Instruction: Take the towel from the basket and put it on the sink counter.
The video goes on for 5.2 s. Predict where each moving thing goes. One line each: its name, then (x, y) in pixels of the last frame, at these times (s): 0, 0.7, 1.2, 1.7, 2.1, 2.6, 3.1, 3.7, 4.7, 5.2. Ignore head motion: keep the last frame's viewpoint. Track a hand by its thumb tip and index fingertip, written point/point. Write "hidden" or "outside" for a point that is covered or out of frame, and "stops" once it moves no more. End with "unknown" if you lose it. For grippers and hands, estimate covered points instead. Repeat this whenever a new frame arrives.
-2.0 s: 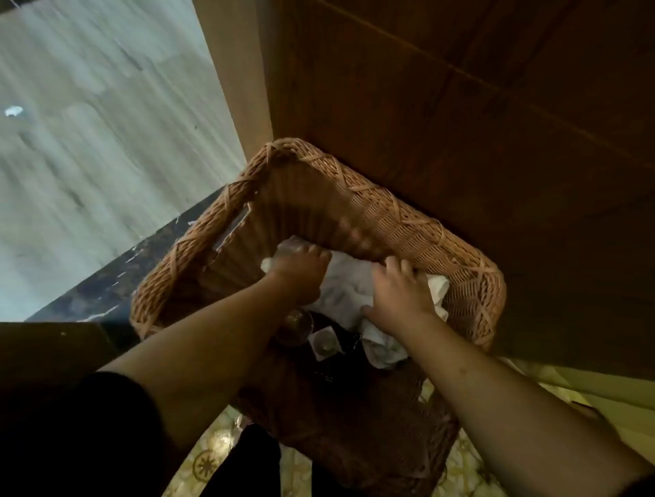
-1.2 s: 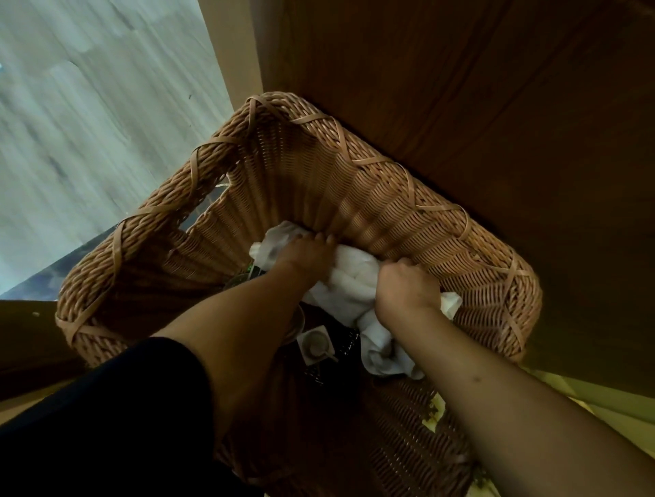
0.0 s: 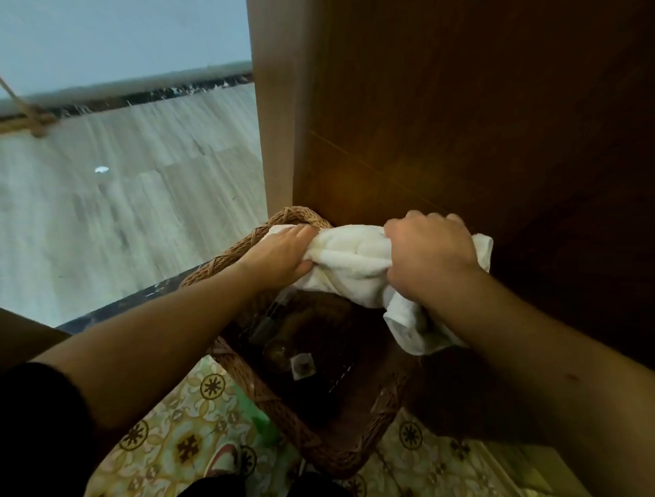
white towel: (360, 266) (166, 250) hidden hidden hidden hidden hidden hidden hidden hidden
left hand: (318, 260)/(319, 233) (44, 274)/(25, 233) unknown
right hand: (391, 257)/(388, 234) (166, 205)/(150, 167) unknown

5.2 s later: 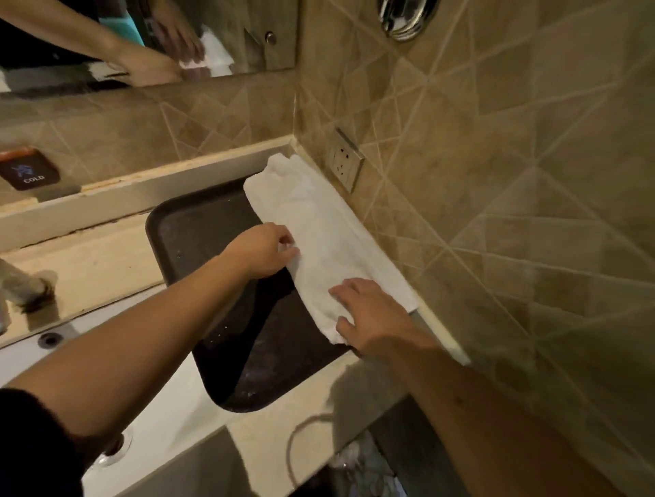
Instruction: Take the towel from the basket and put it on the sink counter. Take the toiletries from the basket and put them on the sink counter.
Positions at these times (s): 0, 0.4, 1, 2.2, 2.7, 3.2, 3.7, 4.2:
left hand: (296, 249)/(290, 244) (427, 422)/(412, 409) unknown
right hand: (336, 312)/(330, 283) (486, 460)/(491, 471) unknown

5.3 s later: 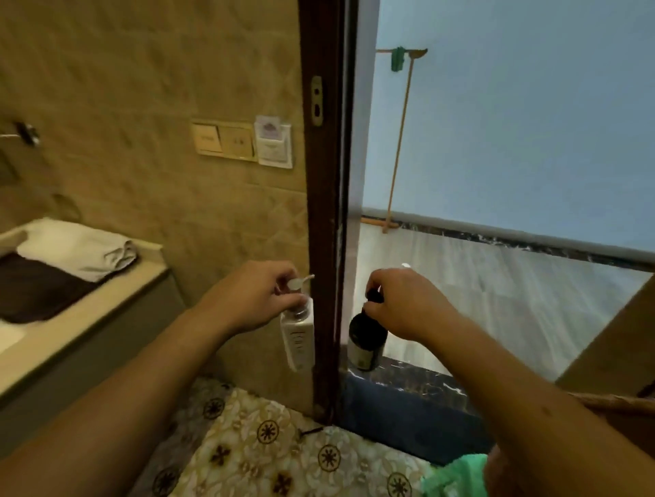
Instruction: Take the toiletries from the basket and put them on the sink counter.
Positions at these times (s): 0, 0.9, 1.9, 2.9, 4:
white pump bottle: (298, 333) outside outside outside outside
dark pump bottle: (366, 339) (63, 295) outside outside outside
left hand: (308, 300)/(298, 296) outside outside outside (92, 246)/(93, 245)
right hand: (362, 304)/(365, 293) (62, 280)/(67, 275) outside outside (108, 244)/(113, 244)

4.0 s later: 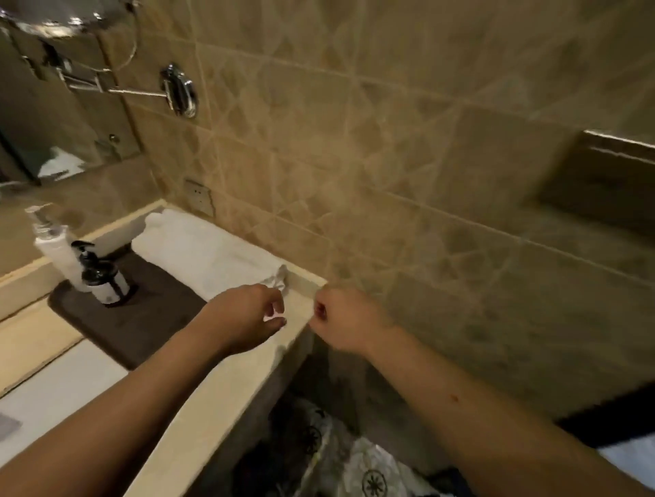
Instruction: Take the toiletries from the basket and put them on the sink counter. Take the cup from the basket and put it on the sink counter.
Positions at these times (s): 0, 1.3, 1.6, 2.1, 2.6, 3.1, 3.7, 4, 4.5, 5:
left hand: (287, 319)/(283, 313) outside outside outside outside outside outside outside outside outside

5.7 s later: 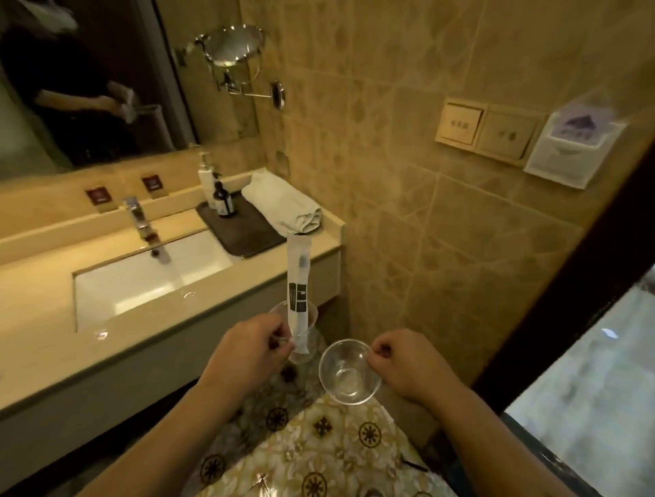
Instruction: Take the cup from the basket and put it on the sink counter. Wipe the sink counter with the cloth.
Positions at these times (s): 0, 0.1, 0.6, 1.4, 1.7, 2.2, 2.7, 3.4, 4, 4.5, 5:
clear cup with wrapped toothbrush: (296, 328) (287, 314) (250, 268) (230, 217) (237, 218) (241, 219) (240, 219) (238, 219) (238, 219) (238, 219) hidden
empty clear plastic cup: (349, 372) (336, 341) (293, 266) (248, 222) (246, 225) (250, 229) (249, 228) (241, 219) (241, 219) hidden hidden
left hand: (294, 346)/(283, 347) (290, 325)/(279, 326) (256, 263)/(252, 259) (225, 213)/(222, 208) (232, 215)/(229, 213) (239, 215)/(237, 215) (235, 218)/(235, 214) (209, 233)/(204, 236) (102, 329)/(94, 336) outside outside
right hand: (363, 353)/(373, 371) (349, 323)/(359, 337) (303, 249)/(312, 257) (256, 212)/(257, 217) (251, 215)/(252, 219) (255, 218)/(257, 222) (254, 216)/(256, 220) (233, 209)/(236, 208) (145, 291)/(151, 292) outside/(10, 387) outside

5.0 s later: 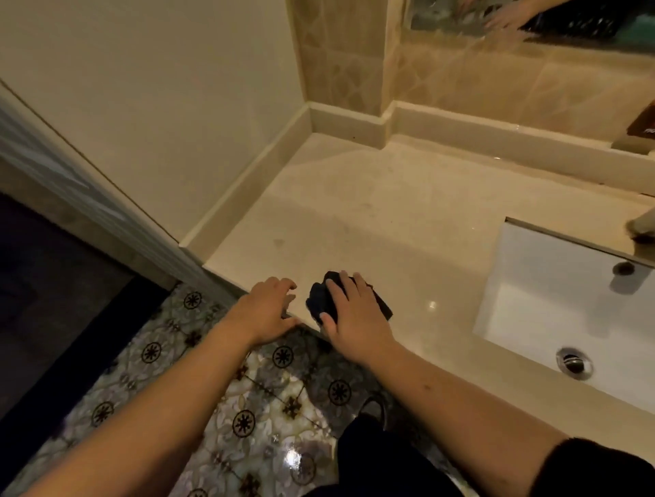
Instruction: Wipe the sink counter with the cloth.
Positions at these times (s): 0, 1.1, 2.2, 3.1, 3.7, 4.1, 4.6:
dark navy cloth: (346, 301) (425, 316) (427, 296) (350, 222) (428, 226) (348, 218) (427, 256)
left hand: (301, 319)/(294, 284) (316, 254)/(319, 198) (312, 244)/(327, 188) unknown
right hand: (323, 311)/(330, 280) (397, 288)/(427, 282) (398, 277)/(418, 263) (329, 209)/(336, 197) (404, 203)/(422, 195) (323, 203)/(333, 192) (401, 236)/(413, 226)

